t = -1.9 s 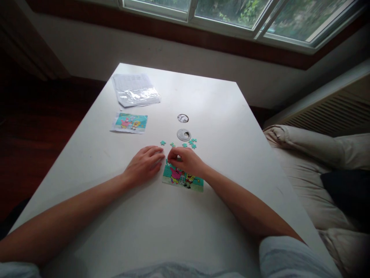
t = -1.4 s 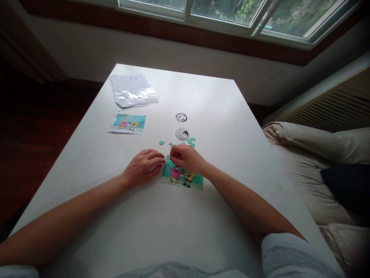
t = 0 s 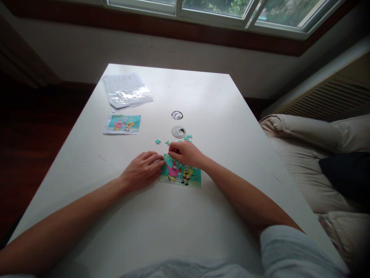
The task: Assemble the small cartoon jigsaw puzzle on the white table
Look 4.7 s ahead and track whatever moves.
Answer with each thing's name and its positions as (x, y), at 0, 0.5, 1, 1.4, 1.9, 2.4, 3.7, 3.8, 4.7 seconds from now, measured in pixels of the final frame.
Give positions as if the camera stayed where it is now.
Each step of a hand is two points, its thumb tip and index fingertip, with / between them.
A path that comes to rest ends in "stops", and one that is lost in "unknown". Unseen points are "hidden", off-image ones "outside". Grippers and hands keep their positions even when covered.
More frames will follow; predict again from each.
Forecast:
right hand: (170, 154)/(172, 155) (186, 131)/(187, 134) (198, 126)/(198, 128) (197, 137)/(196, 137) (192, 137)/(191, 136) (193, 136)/(192, 136) (191, 144)/(191, 142) (191, 143)/(191, 143) (194, 141)/(192, 142)

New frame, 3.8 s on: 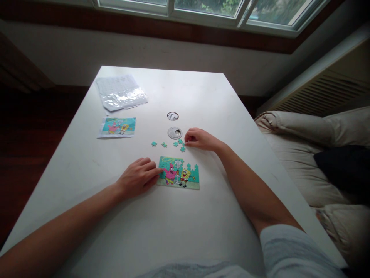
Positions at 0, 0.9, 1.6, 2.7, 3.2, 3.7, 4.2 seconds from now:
partly assembled cartoon jigsaw puzzle: (179, 173) (179, 173) (179, 173) (179, 173) (179, 173) (174, 172) (169, 172)
right hand: (187, 144)/(187, 144) (190, 142)/(187, 143) (192, 142)/(189, 143) (188, 146)/(189, 144) (187, 146)/(189, 144) (187, 144)/(189, 143) (179, 144)/(183, 142)

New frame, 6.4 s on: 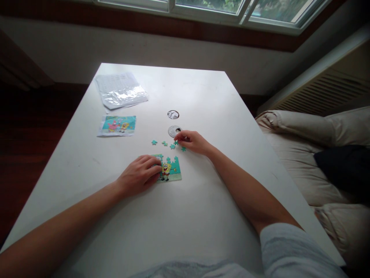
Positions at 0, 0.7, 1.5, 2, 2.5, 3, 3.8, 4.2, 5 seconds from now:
small turquoise puzzle piece: (176, 142) (163, 155) stops
right hand: (179, 143)/(175, 142) (167, 156)/(164, 158) (169, 157)/(163, 156) (170, 157)/(166, 157) (169, 157)/(166, 156) (170, 157)/(165, 158) (171, 158)/(168, 157) (169, 159)/(169, 158) (166, 158)/(169, 157)

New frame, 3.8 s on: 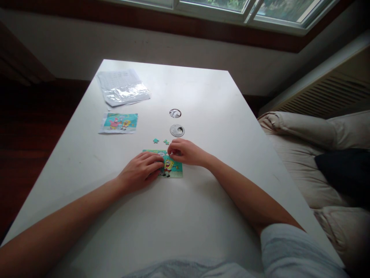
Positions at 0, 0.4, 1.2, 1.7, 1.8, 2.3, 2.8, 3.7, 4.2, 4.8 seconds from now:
right hand: (174, 156)/(170, 156) (171, 157)/(171, 156) (168, 157)/(171, 155) (171, 149)/(172, 150) (174, 143)/(173, 143) (186, 134)/(182, 133) (174, 147)/(175, 144) (176, 144)/(177, 141) (188, 132)/(186, 133) (170, 144)/(165, 140)

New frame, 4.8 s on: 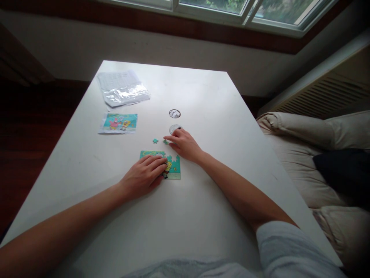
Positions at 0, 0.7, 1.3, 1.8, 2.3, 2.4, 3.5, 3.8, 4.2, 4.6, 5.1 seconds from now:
small turquoise and yellow puzzle piece: (165, 141) (166, 147) (166, 150) (164, 151) (164, 152) (164, 152) hidden hidden hidden hidden hidden
small turquoise puzzle piece: (177, 147) (177, 147) (177, 147) (177, 147) (177, 147) (177, 147) (177, 147) (177, 147) (176, 149) (173, 149) (169, 152)
left hand: (161, 175)/(169, 168) (162, 174)/(169, 167) (160, 173)/(167, 165) (160, 171)/(167, 166) (159, 170)/(166, 165) (159, 171)/(166, 165) (160, 170)/(166, 165) stops
right hand: (170, 144)/(164, 140) (167, 149)/(166, 145) (167, 151)/(167, 151) (165, 151)/(164, 151) (164, 152)/(166, 150) (165, 152)/(166, 150) (177, 138)/(176, 139) (184, 140)/(182, 140) (176, 151)/(175, 149) (174, 149)/(173, 149) (169, 151)/(168, 152)

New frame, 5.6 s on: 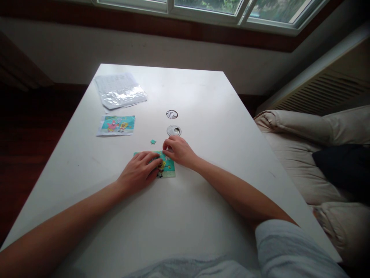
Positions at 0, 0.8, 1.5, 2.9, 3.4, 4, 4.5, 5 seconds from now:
small turquoise puzzle piece: hidden (182, 140) (175, 144) (166, 152) (162, 156) (162, 156) (166, 150) (167, 149)
right hand: (164, 152)/(165, 151) (186, 143)/(188, 143) (179, 145)/(175, 142) (171, 153)/(170, 152) (165, 158)/(163, 157) (164, 157)/(163, 157) (168, 150)/(167, 150) (167, 148)/(170, 148)

